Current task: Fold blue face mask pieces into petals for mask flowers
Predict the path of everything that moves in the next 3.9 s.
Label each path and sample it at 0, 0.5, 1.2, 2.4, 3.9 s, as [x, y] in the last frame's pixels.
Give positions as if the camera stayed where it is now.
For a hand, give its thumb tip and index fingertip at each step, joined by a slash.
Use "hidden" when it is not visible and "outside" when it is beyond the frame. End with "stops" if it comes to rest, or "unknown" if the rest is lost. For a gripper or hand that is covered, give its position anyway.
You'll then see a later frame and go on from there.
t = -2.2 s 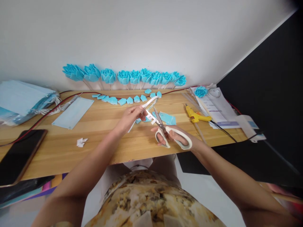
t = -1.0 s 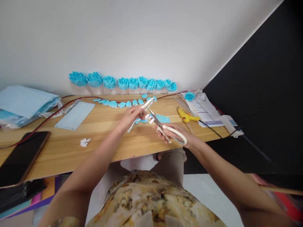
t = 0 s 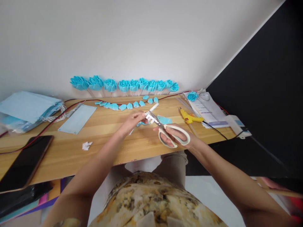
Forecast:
white-handled scissors: [164, 128] [166, 128] [165, 126] [160, 134] [164, 134]
thin white tape roll: [152, 109] [152, 108] [152, 109] [145, 117] [149, 114]
left hand: [146, 113]/[148, 120] [145, 113]/[147, 120] [148, 113]/[144, 122] [148, 117]/[148, 123] [149, 127]/[154, 120]
right hand: [165, 127]/[155, 133] [165, 128]/[154, 131] [166, 125]/[155, 130] [156, 142]/[152, 135] [163, 135]/[156, 140]

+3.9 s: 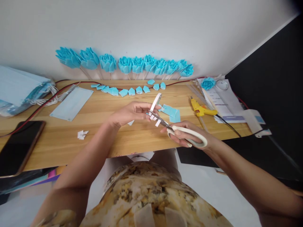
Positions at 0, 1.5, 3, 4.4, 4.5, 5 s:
thin white tape roll: [155, 103] [163, 105] [165, 102] [160, 106] [157, 104] [155, 104]
left hand: [154, 120]/[161, 111] [155, 110]/[154, 102] [156, 111]/[152, 112] [160, 110]/[157, 114] [159, 109]/[156, 112] [155, 103]/[151, 107]
right hand: [172, 131]/[161, 134] [174, 132]/[162, 128] [178, 129]/[161, 131] [164, 140]/[164, 137] [163, 138]/[164, 136] [165, 138]/[162, 133]

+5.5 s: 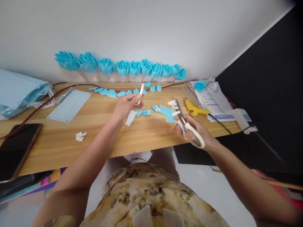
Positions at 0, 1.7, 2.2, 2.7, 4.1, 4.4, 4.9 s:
white-handled scissors: [185, 124] [173, 119] [171, 116] stops
thin white tape roll: [141, 93] [171, 99] stops
blue and white face mask piece: [131, 117] [131, 117] [131, 117] [131, 117] [132, 107] [126, 101] [129, 103]
right hand: [183, 134]/[174, 121] [172, 113]/[170, 117] [175, 111]/[171, 113] [169, 107]/[165, 109] [137, 99]/[129, 95] [132, 107]/[130, 95] [139, 101]/[135, 91]

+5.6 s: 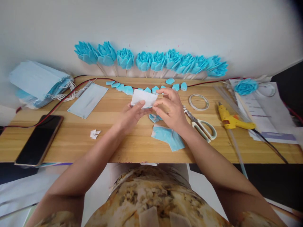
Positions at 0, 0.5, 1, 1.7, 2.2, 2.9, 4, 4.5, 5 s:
blue and white face mask piece: [144, 99] [146, 98] [143, 101] [146, 101] [146, 105] [153, 116] [144, 102] [147, 103] [146, 103]
left hand: [147, 101]/[149, 100] [151, 110]/[153, 106] [148, 101]/[149, 104] [149, 102]/[151, 103] [143, 102]/[149, 102] [156, 112]/[155, 119] [148, 102]/[148, 102] [151, 105]/[151, 105] [151, 105]/[151, 107]
right hand: [154, 107]/[153, 107] [158, 104]/[157, 106] [157, 104]/[156, 99] [151, 109]/[154, 100] [151, 109]/[151, 111] [151, 108]/[152, 110] [164, 102]/[158, 94] [154, 107]/[154, 109] [155, 106]/[155, 107]

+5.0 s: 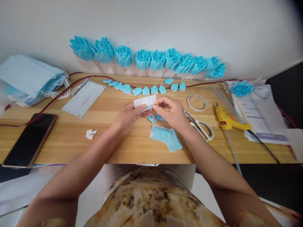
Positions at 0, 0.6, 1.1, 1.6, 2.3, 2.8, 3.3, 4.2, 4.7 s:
blue and white face mask piece: [145, 103] [145, 102] [147, 105] [151, 99] [146, 103] [146, 102] [145, 100] [148, 99] [150, 103]
left hand: [150, 105]/[150, 107] [149, 108]/[147, 105] [148, 110]/[149, 100] [154, 108]/[152, 109] [146, 104]/[143, 110] [149, 105]/[148, 108] [150, 104]/[147, 109] [151, 106]/[147, 112] [150, 108]/[146, 113]
right hand: [153, 106]/[154, 107] [154, 106]/[155, 108] [152, 107]/[150, 93] [152, 106]/[151, 92] [155, 109]/[148, 95] [151, 110]/[147, 113] [151, 108]/[150, 109] [153, 104]/[152, 95] [150, 108]/[148, 98]

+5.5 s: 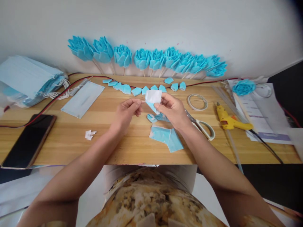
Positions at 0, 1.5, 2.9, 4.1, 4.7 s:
blue and white face mask piece: [153, 100] [156, 110] [155, 112] [152, 112] [152, 108]
left hand: [142, 101]/[143, 105] [151, 113]/[150, 120] [151, 112]/[148, 119] [154, 108]/[147, 117] [150, 106]/[146, 113]
right hand: [153, 105]/[151, 96] [150, 108]/[153, 106] [152, 106]/[153, 105] [156, 109]/[151, 110] [152, 105]/[151, 93]

